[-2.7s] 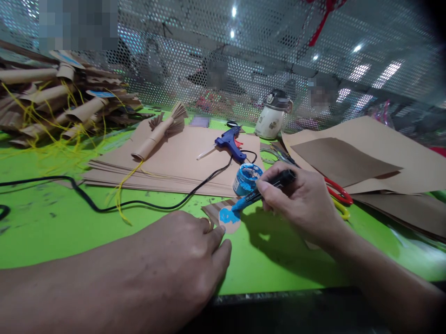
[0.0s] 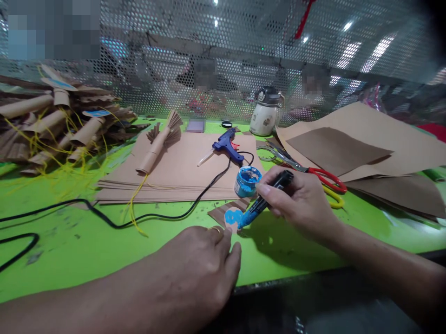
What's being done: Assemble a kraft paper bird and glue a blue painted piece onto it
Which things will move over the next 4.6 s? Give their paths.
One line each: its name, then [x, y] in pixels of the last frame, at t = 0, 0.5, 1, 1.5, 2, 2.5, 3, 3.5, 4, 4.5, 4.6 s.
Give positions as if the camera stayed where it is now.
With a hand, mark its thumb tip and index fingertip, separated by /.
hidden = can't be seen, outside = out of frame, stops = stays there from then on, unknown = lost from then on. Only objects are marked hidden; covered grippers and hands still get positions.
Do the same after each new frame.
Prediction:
black marker pen with blue paint on its tip: [266, 199] [272, 203] [270, 206] [274, 206] [273, 204] [268, 209] stops
left hand: [220, 266]/[226, 269] [225, 263]/[232, 256] [227, 250]/[232, 249] [228, 259]/[233, 255] [228, 261]/[233, 257] [227, 266]/[232, 259] [224, 269]/[235, 257] [224, 268]/[232, 260] [224, 272]/[230, 266] [221, 268]/[226, 269] [224, 268]/[228, 265]
right hand: [257, 187]/[263, 195] [271, 188]/[274, 199] [267, 198]/[269, 206] [271, 196]/[274, 203] [271, 195]/[275, 203] [267, 198]/[270, 207] [262, 199]/[267, 208] [262, 200]/[266, 209] [262, 197]/[269, 207] stops

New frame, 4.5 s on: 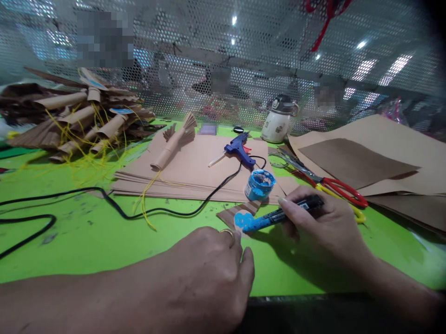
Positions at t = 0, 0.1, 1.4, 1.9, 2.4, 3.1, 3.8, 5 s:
right hand: [276, 203]/[286, 214] [277, 201]/[286, 214] [280, 198]/[288, 211] [284, 197]/[293, 213] [282, 199]/[291, 215] [281, 197]/[290, 211] stops

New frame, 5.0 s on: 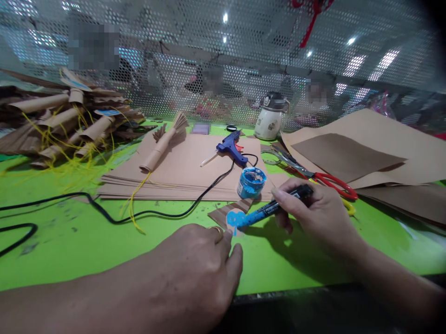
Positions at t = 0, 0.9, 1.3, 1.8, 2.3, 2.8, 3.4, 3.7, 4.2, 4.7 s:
black marker pen with blue paint on its tip: [275, 207] [276, 210] [277, 210] [272, 212] [276, 209] [268, 210] [266, 209] stops

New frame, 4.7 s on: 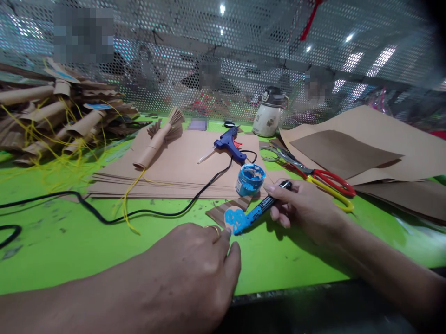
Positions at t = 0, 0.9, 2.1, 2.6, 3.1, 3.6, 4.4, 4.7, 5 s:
black marker pen with blue paint on its tip: [263, 206] [265, 206] [269, 199] [268, 200] [270, 201] stops
right hand: [262, 187]/[271, 203] [264, 186]/[275, 202] [271, 177]/[278, 193] [268, 182]/[273, 194] [269, 182]/[278, 197] stops

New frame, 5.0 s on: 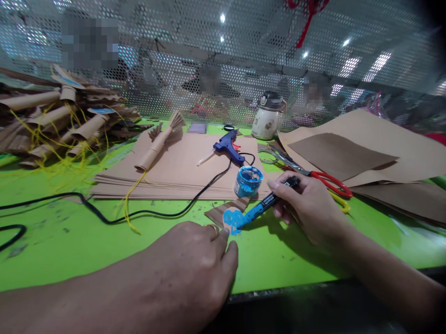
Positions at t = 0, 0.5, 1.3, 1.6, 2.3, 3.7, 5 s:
black marker pen with blue paint on its tip: [268, 201] [269, 198] [262, 205] [264, 205] [268, 196] [269, 168] [267, 204]
left hand: [219, 267]/[226, 274] [217, 265]/[225, 271] [216, 266]/[224, 273] [215, 266]/[224, 272] [215, 267]/[221, 274] [215, 261]/[225, 256] [214, 268]/[226, 270]
right hand: [267, 185]/[275, 197] [269, 181]/[276, 193] [262, 185]/[270, 200] [262, 186]/[270, 201] [274, 176]/[276, 186] [263, 156]/[274, 164] [263, 189]/[270, 195]

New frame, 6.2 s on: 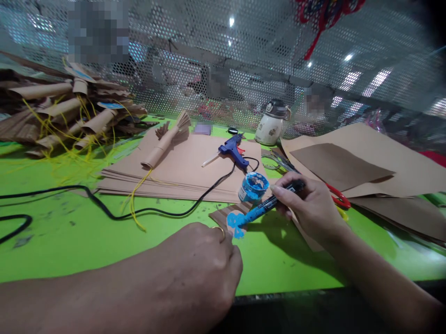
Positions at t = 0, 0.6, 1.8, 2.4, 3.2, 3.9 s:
black marker pen with blue paint on its tip: [270, 202] [270, 203] [269, 208] [270, 205] [277, 196] [280, 177]
left hand: [220, 268]/[229, 271] [221, 270]/[226, 275] [220, 270]/[226, 274] [221, 270]/[225, 275] [221, 269]/[223, 277] [224, 243]/[221, 256]
right hand: [271, 189]/[275, 195] [269, 189]/[275, 194] [268, 192]/[273, 199] [270, 188]/[276, 196] [280, 179]/[285, 188] [279, 169]/[281, 174]

